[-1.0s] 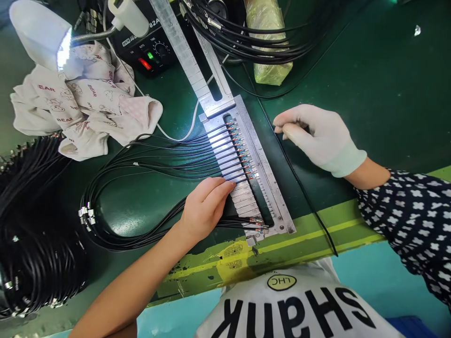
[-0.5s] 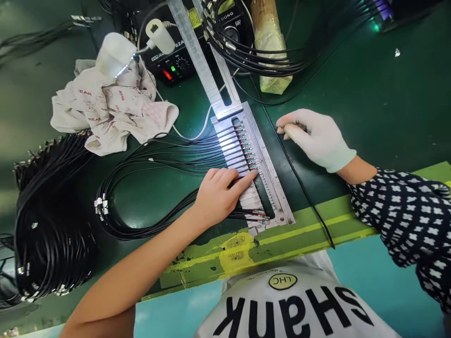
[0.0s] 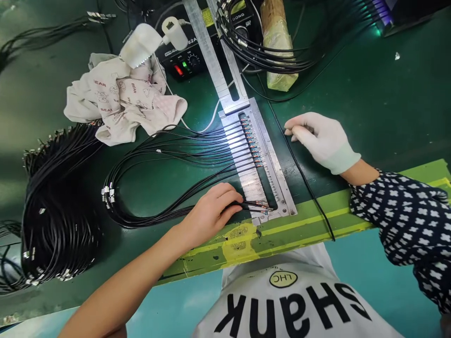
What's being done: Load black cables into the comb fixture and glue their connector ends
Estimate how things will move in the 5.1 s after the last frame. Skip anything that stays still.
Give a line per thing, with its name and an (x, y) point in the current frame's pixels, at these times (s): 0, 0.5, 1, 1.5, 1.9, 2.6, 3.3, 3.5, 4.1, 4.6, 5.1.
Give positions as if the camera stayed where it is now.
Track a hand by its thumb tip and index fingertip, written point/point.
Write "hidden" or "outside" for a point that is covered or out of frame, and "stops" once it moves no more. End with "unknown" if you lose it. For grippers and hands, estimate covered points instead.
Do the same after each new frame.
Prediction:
black cable with connector: (133, 220) (136, 208) (142, 199) (137, 208) (126, 225) hidden hidden hidden hidden hidden hidden
black cable with connector: hidden hidden hidden hidden hidden (125, 222) (135, 215) (137, 214) (132, 225) (134, 229) (138, 225)
left hand: (240, 208)/(243, 205) (234, 184)/(243, 180) (234, 177)/(248, 169) (238, 184)/(248, 175) (245, 190)/(253, 183) (240, 187)/(252, 179) (246, 184)/(257, 175) (246, 182)/(255, 175) (241, 192)/(251, 182) (238, 191)/(243, 189) (245, 190)/(255, 186)
right hand: (296, 129)/(286, 128) (295, 128)/(285, 127) (294, 127)/(283, 127) (292, 127)/(282, 127) (297, 140)/(287, 139) (296, 138)/(286, 137) stops

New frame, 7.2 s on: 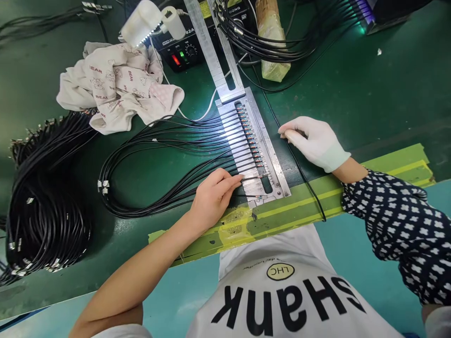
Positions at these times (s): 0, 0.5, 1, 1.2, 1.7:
left hand: (237, 186)/(245, 177) (240, 180)/(250, 174) (242, 183)/(254, 174) (254, 177)/(265, 170) (237, 201)/(243, 196)

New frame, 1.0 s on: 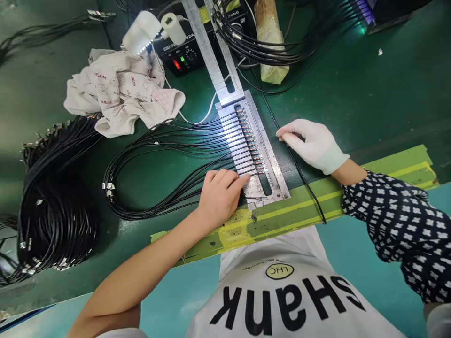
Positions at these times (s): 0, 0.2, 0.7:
left hand: (241, 184)/(252, 176) (253, 178)/(264, 171) (236, 202)/(242, 198)

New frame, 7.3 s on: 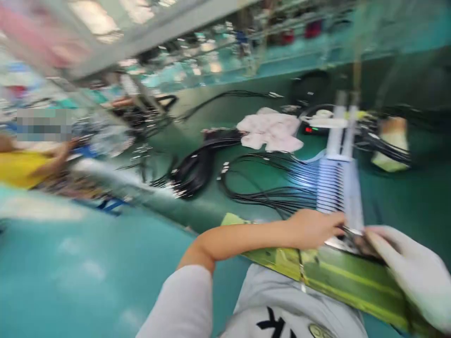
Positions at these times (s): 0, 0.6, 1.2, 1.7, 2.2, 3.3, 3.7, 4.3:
black cable with connector: (243, 198) (258, 186) (267, 186) (273, 186) (267, 189) hidden hidden hidden
left hand: (351, 238)/(351, 232) (304, 211)/(309, 204) (320, 216)/(329, 216) (321, 219)/(334, 220) (339, 223)/(352, 226) (335, 240)/(335, 237) (321, 230)/(332, 226) (324, 225)/(335, 224)
right hand: (365, 228)/(361, 229) (374, 226)/(370, 240) (378, 211)/(368, 210) (378, 210)/(367, 209) (379, 211)/(367, 211) (345, 242)/(351, 244) (360, 230)/(357, 235) (378, 213)/(364, 214)

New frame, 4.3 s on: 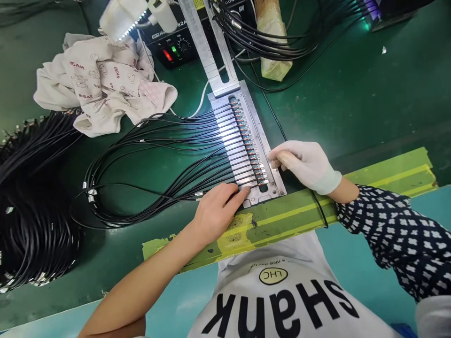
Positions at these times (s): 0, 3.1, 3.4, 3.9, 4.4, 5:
tape-wrapped sleeve: (272, 38) (309, 195) (299, 222) (291, 22) (298, 27) (298, 27)
glue syringe with hose: hidden hidden outside outside outside (295, 91)

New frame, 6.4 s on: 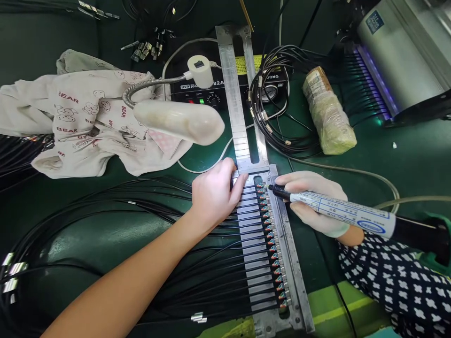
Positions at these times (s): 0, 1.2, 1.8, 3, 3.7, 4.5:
glue syringe with hose: (352, 215) (349, 208) (351, 216) (346, 213) (343, 209) (346, 221)
right hand: (288, 204)/(287, 189) (289, 201)/(288, 187) (294, 213)/(293, 196) (291, 210)/(289, 195) (290, 206)/(287, 191) (292, 217)/(289, 202)

